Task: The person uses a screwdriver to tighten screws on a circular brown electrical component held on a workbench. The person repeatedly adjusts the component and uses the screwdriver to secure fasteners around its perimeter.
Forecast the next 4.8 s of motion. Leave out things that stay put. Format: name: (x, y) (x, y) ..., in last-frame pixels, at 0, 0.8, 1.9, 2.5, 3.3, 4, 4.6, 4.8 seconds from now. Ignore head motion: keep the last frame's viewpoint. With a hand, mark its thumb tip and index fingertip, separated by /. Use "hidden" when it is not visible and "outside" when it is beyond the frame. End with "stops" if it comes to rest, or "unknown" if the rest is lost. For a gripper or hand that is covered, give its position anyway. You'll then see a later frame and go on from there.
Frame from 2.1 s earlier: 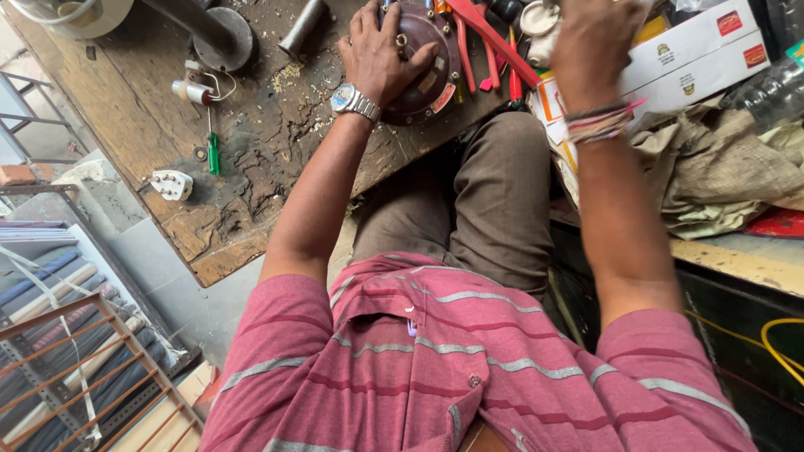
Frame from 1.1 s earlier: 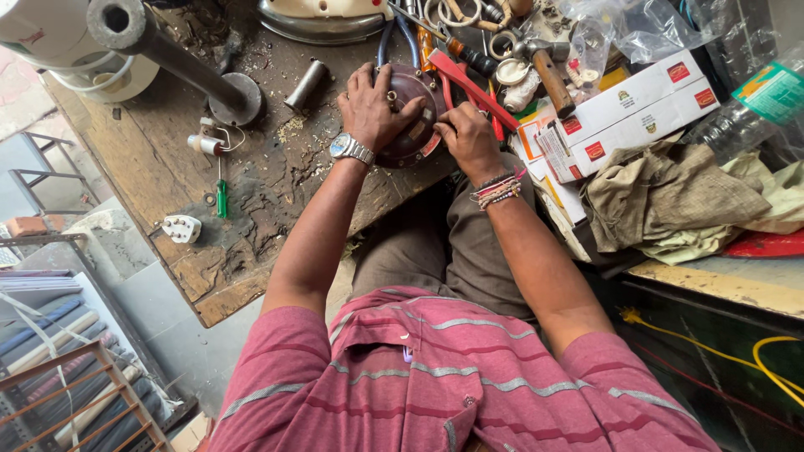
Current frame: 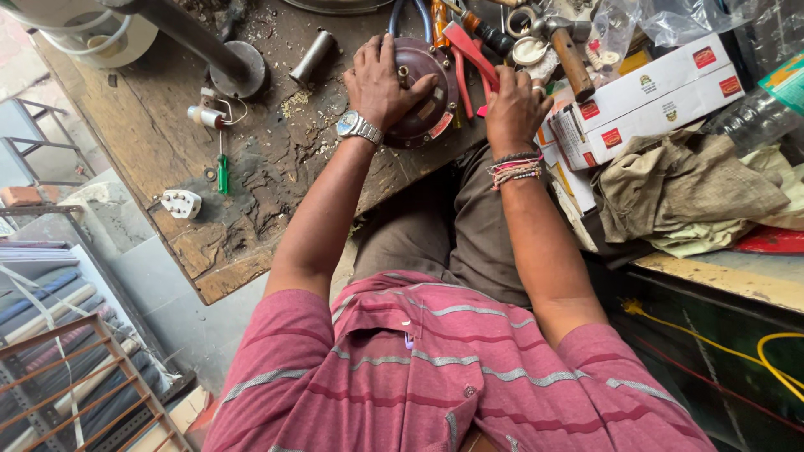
orange-handled screwdriver: (440, 15) outside hidden (489, 74) (498, 64) (547, 47) hidden hidden
long flat red tool: (482, 64) (480, 27) (492, 14) stops
right hand: (492, 96)/(499, 71) (434, 37)/(453, 13) unknown

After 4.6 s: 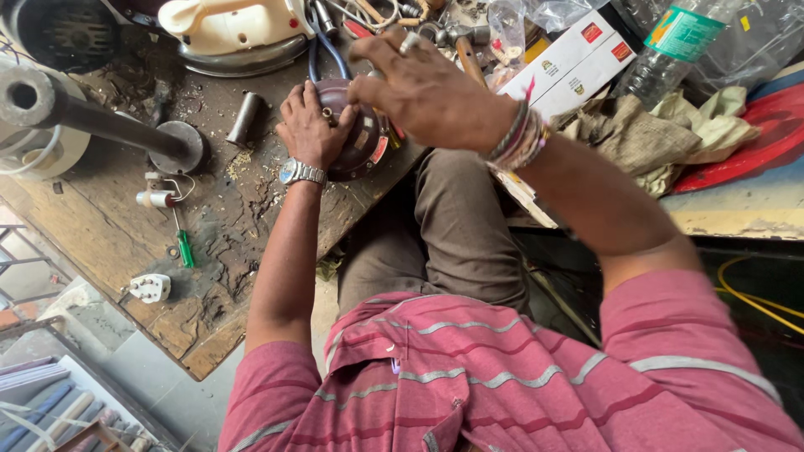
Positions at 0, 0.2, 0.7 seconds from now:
right hand: (376, 103)/(365, 92) (361, 94)/(385, 84) (369, 96)/(381, 78)

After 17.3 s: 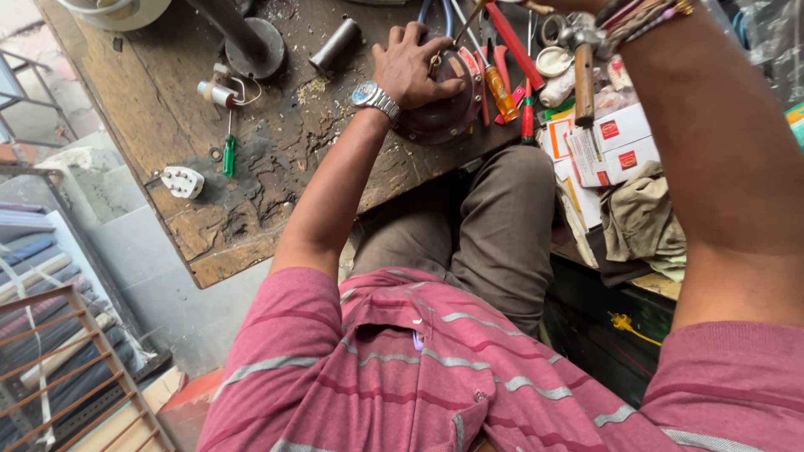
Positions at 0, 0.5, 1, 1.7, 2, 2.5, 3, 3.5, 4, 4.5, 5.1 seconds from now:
black-handled screwdriver: hidden hidden (535, 34) (518, 75) (520, 92) (494, 93) (464, 123) (480, 111) (500, 97) (524, 84) (550, 70)
left hand: (458, 89)/(448, 42) (458, 92)/(447, 40) (460, 81)/(441, 32) (461, 80)/(440, 39) (461, 80)/(440, 38) (460, 80)/(441, 39) (457, 69)/(441, 30) (459, 67)/(444, 25) (458, 62)/(443, 23) (458, 83)/(432, 14) (457, 92)/(441, 9)

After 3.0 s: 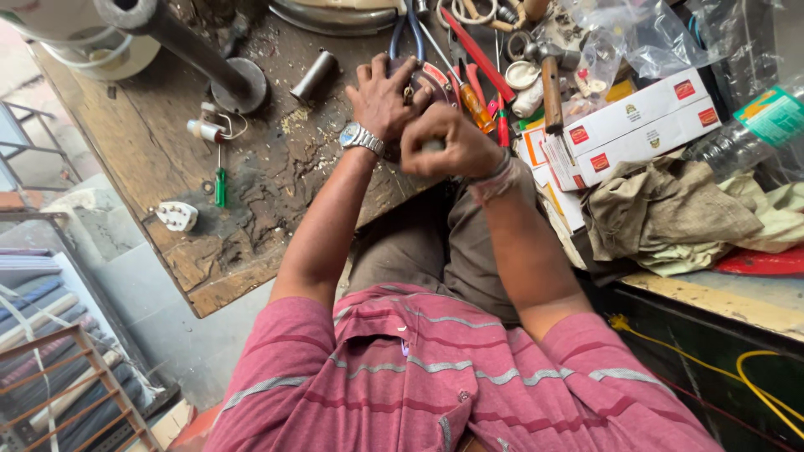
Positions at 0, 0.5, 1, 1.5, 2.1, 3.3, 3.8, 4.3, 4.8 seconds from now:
black-handled screwdriver: (431, 144) (442, 133) (456, 119) (480, 104) (504, 89) (491, 68) (473, 73) hidden hidden
left hand: (427, 94)/(409, 60) (428, 91)/(410, 55) (427, 88)/(409, 54) (430, 106)/(398, 47) (429, 115)/(405, 41) (432, 103)/(412, 61) (423, 98)/(407, 64) stops
right hand: (409, 172)/(412, 169) (438, 125)/(452, 99) (443, 141)/(425, 100) (452, 117)/(468, 85) (505, 92)/(540, 55) (472, 60)/(471, 47) (451, 73)/(452, 79) unknown

